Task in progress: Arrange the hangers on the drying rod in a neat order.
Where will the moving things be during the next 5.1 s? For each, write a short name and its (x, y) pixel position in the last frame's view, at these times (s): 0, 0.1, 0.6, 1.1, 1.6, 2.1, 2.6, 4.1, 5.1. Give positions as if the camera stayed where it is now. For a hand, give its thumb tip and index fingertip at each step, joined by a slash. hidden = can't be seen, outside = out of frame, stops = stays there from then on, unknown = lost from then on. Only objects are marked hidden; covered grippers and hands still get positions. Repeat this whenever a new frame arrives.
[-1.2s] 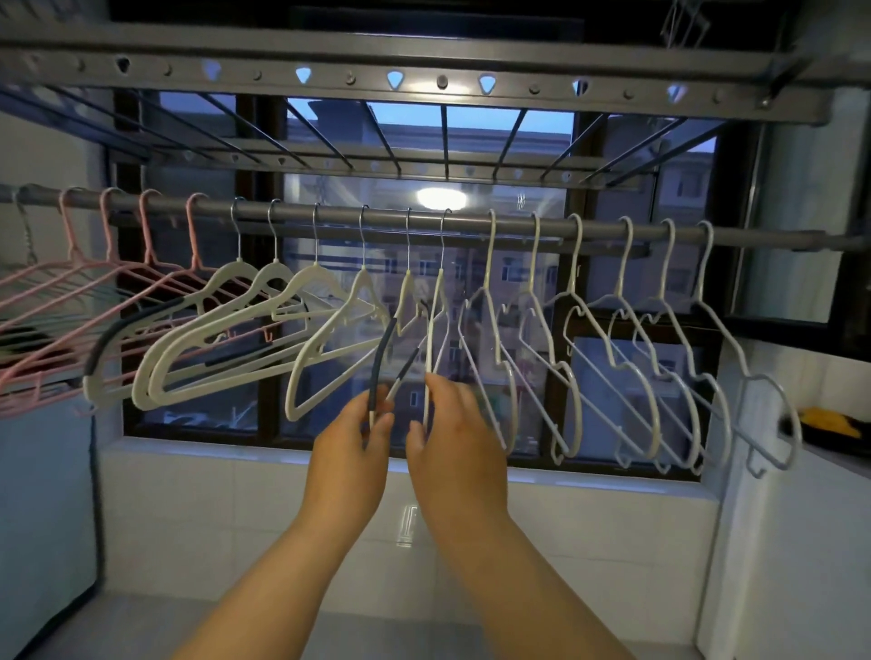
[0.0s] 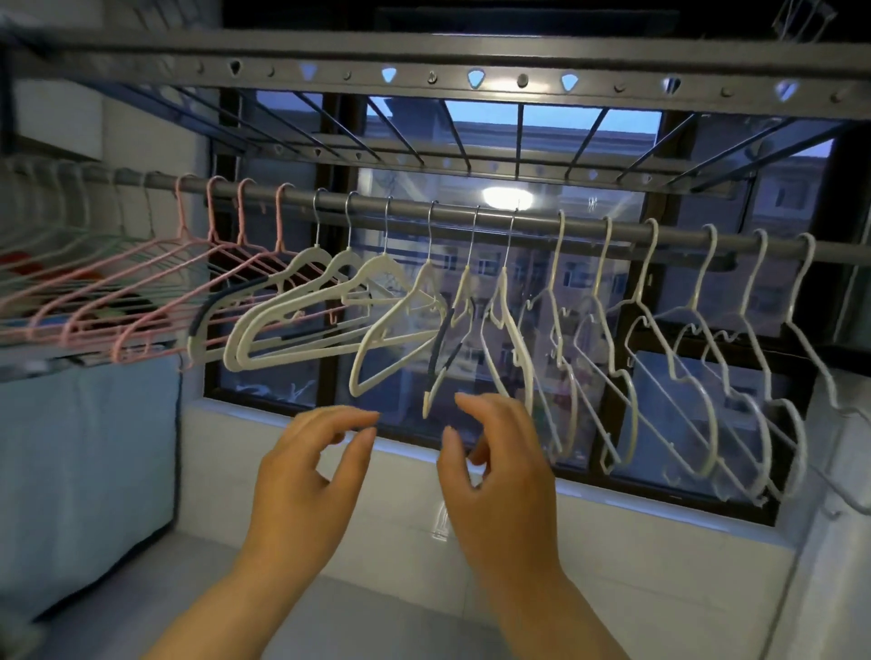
left hand: (372, 428)/(388, 416) (325, 431)/(339, 422) (201, 339)/(210, 311) (336, 200)/(360, 180) (389, 217)/(405, 190) (384, 217)/(392, 199) (379, 217)/(391, 199) (400, 209)/(416, 176) (412, 219)/(430, 200)
right hand: (444, 425)/(448, 391) (417, 440)/(422, 404) (278, 381)/(288, 352) (264, 318)/(294, 308) (268, 291)/(318, 295) (273, 324)/(259, 318) (304, 336)/(314, 316) (330, 369)/(356, 332) (405, 357)/(432, 319)

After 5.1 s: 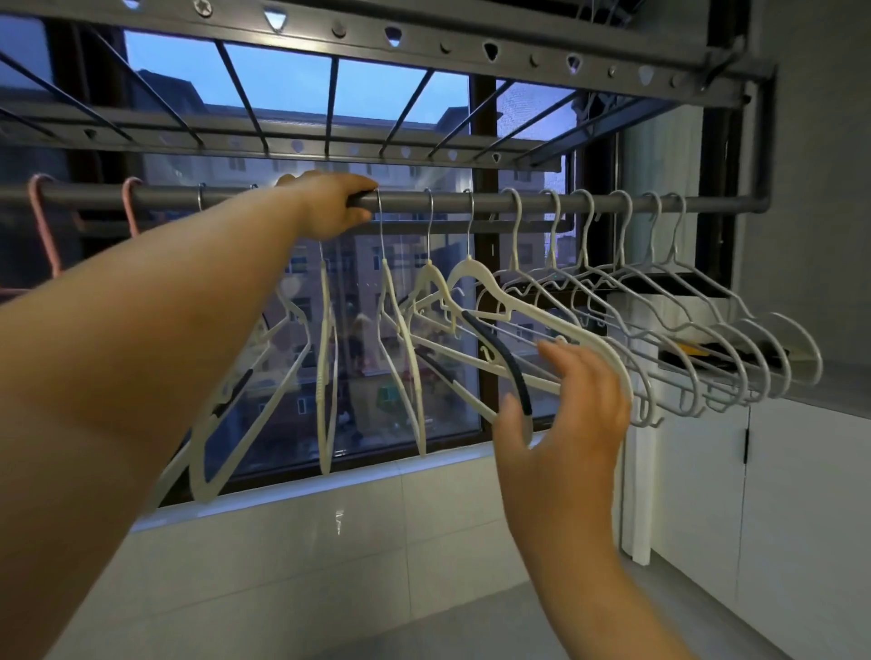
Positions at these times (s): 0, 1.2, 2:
white hanger with dark shoulder pads: (470, 351) (503, 351) (503, 351)
white plastic hanger: (524, 337) (544, 334) (560, 334)
left hand: (367, 211)/(373, 187) (487, 201)/(479, 185) (484, 176)/(470, 139)
right hand: (501, 381)/(525, 327) (588, 380)/(582, 349) (587, 385)/(585, 349)

